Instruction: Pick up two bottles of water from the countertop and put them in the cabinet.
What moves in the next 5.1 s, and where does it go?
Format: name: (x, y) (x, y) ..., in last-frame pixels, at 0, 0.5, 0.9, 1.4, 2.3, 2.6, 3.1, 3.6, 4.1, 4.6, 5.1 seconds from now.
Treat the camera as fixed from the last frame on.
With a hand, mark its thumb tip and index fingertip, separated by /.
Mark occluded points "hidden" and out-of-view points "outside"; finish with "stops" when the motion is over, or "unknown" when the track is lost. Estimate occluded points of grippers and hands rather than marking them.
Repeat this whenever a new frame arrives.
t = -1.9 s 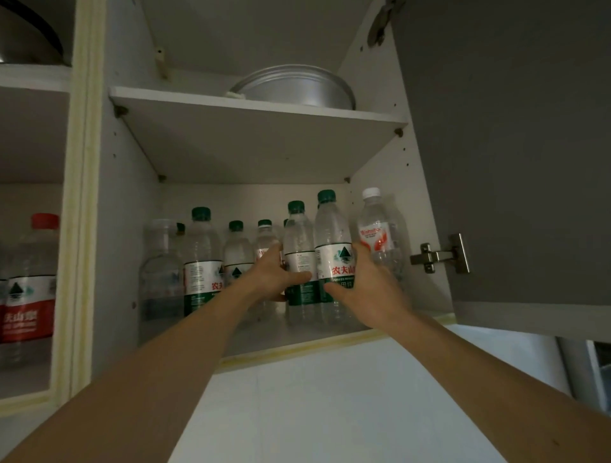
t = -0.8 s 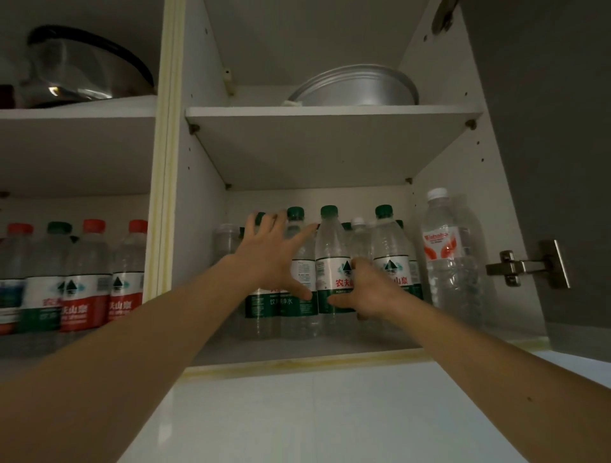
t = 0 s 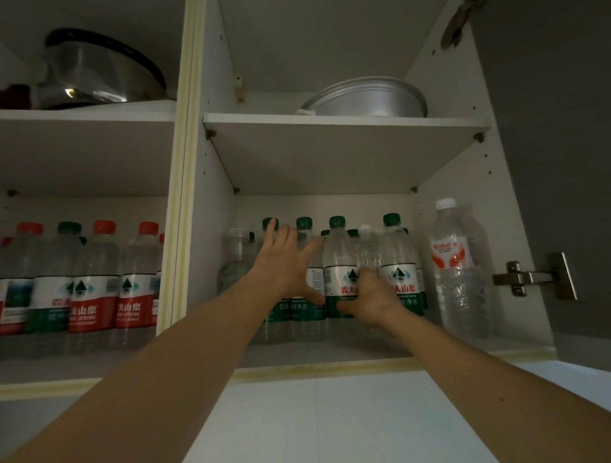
white-capped bottle with red and white label: (457, 267) (457, 267) (456, 269) (447, 270) (452, 274) (452, 274) (446, 260) (449, 265) stops
clear unlabelled bottle with white cap: (368, 260) (368, 260) (368, 260) (368, 260) (368, 260) (368, 260) (382, 278) (381, 280) (386, 282) (380, 277) (380, 277)
left hand: (326, 300)/(319, 230) (331, 291)/(323, 228) (389, 263)/(379, 211) (397, 315)/(410, 235) (421, 315)/(426, 234) (420, 317)/(427, 235) (368, 225)/(364, 216) (378, 231)/(364, 227) (389, 223)/(375, 229) (390, 247)/(382, 200) (348, 294)/(354, 219)
right hand: (337, 307)/(349, 283) (350, 287)/(356, 285) (445, 265)/(465, 216) (443, 307)/(444, 243) (468, 288)/(443, 221) (468, 288)/(447, 221) (416, 305)/(423, 231) (428, 320)/(431, 244) (434, 323)/(435, 248) (422, 319)/(429, 249) (390, 322)/(394, 242)

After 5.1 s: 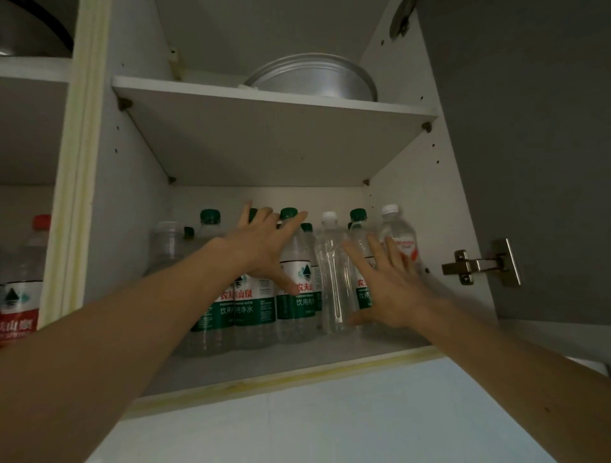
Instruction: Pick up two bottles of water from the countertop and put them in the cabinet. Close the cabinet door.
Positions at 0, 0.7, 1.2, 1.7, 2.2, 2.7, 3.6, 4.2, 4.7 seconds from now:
grey cabinet door, right-hinged: (535, 162) (535, 162) (535, 162) (535, 162) outside hidden outside (301, 99) (319, 146)
left hand: (299, 292)/(305, 210) (307, 289)/(299, 220) (280, 232)/(290, 239) outside/(543, 141) unknown
right hand: (343, 319)/(347, 233) (350, 317)/(333, 245) (378, 259)/(379, 253) unknown

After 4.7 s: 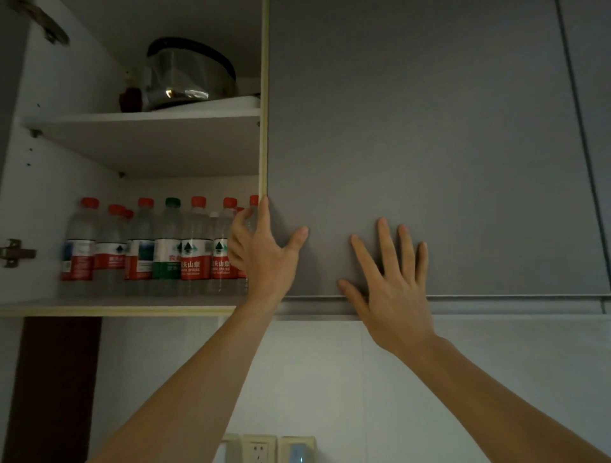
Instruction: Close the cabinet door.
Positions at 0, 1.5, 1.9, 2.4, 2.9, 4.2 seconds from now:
grey cabinet door, left-hinged: (10, 76) outside outside outside (103, 105) (147, 154)

